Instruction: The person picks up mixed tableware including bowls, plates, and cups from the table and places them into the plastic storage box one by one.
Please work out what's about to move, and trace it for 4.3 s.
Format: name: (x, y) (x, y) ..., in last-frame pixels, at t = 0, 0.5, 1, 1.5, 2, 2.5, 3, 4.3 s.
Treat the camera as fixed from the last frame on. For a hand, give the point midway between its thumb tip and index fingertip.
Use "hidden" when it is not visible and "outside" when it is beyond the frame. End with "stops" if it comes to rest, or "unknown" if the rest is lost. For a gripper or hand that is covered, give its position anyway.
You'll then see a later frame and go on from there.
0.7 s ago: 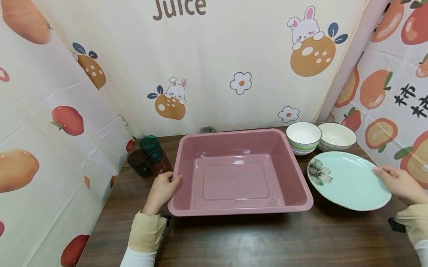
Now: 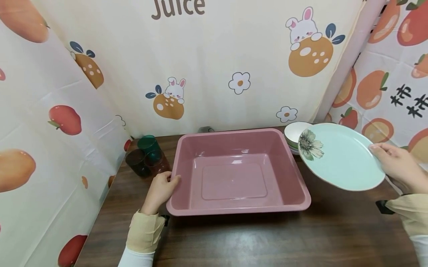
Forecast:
mint green plate with flower print: (342, 156) (315, 149) (286, 151) (268, 156) (260, 158) (243, 164) (241, 166) (221, 172)
left hand: (177, 179) (177, 179) (175, 173) (172, 153) (205, 148) (219, 149) (216, 149) (205, 150)
right hand: (370, 149) (342, 140) (313, 139) (293, 142) (284, 141) (267, 145) (265, 148) (294, 159)

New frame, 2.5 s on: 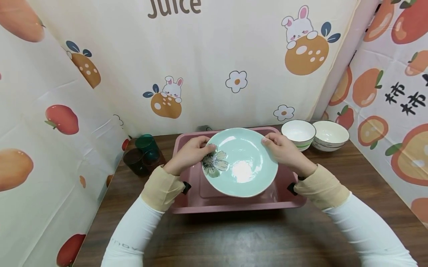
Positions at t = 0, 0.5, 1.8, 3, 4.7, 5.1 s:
mint green plate with flower print: (239, 162) (238, 164) (218, 170) (215, 179) stops
left hand: (216, 147) (213, 148) (203, 149) (200, 162) (199, 163) (202, 152)
right hand: (263, 144) (261, 146) (290, 157) (287, 162) stops

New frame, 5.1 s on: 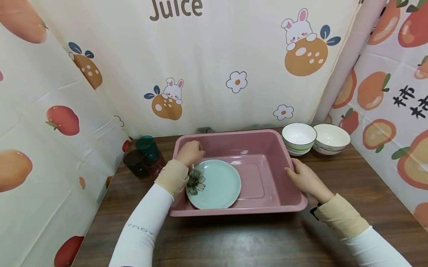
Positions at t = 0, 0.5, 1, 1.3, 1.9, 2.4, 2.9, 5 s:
left hand: (202, 153) (191, 139) (173, 159) (176, 171) stops
right hand: (287, 164) (288, 160) (288, 160) (287, 160) (287, 161) (311, 140) (351, 124) unknown

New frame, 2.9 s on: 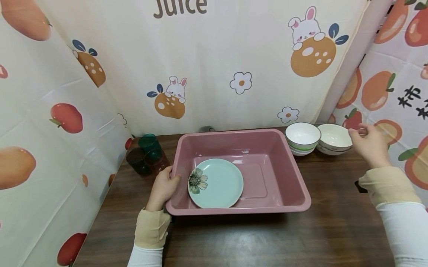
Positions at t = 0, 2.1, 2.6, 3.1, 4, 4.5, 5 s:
cream bowl with dark rim: (334, 137) hidden hidden hidden (282, 137) (266, 150) (258, 155)
left hand: (176, 170) (176, 171) (176, 170) (176, 171) (177, 171) (172, 165) (184, 144)

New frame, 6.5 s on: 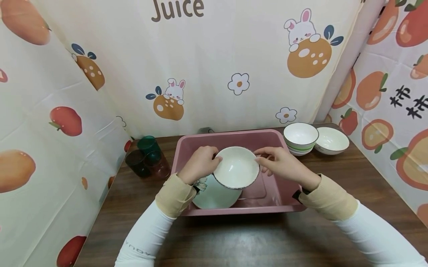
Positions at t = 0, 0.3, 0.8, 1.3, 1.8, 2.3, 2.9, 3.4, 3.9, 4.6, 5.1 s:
cream bowl with dark rim: (235, 168) (223, 168) (213, 174) (211, 177) (211, 178) (215, 177) stops
left hand: (220, 160) (212, 156) (206, 159) (205, 162) (204, 165) (207, 167) (207, 161) (191, 147) (178, 159) (177, 171) (177, 171)
right hand: (256, 158) (274, 152) (293, 151) (287, 158) (288, 158) (290, 158) (290, 158) (290, 158) (290, 158) (290, 159) (294, 154)

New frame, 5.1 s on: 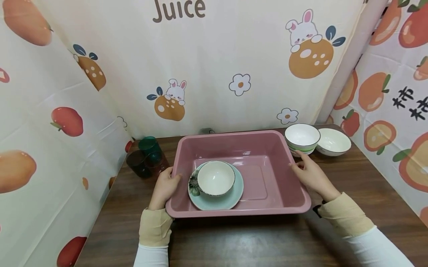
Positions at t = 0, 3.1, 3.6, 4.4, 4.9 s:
cream bowl with dark rim: (333, 142) (341, 140) (327, 136) (299, 129) (273, 141)
right hand: (295, 156) (354, 149) unknown

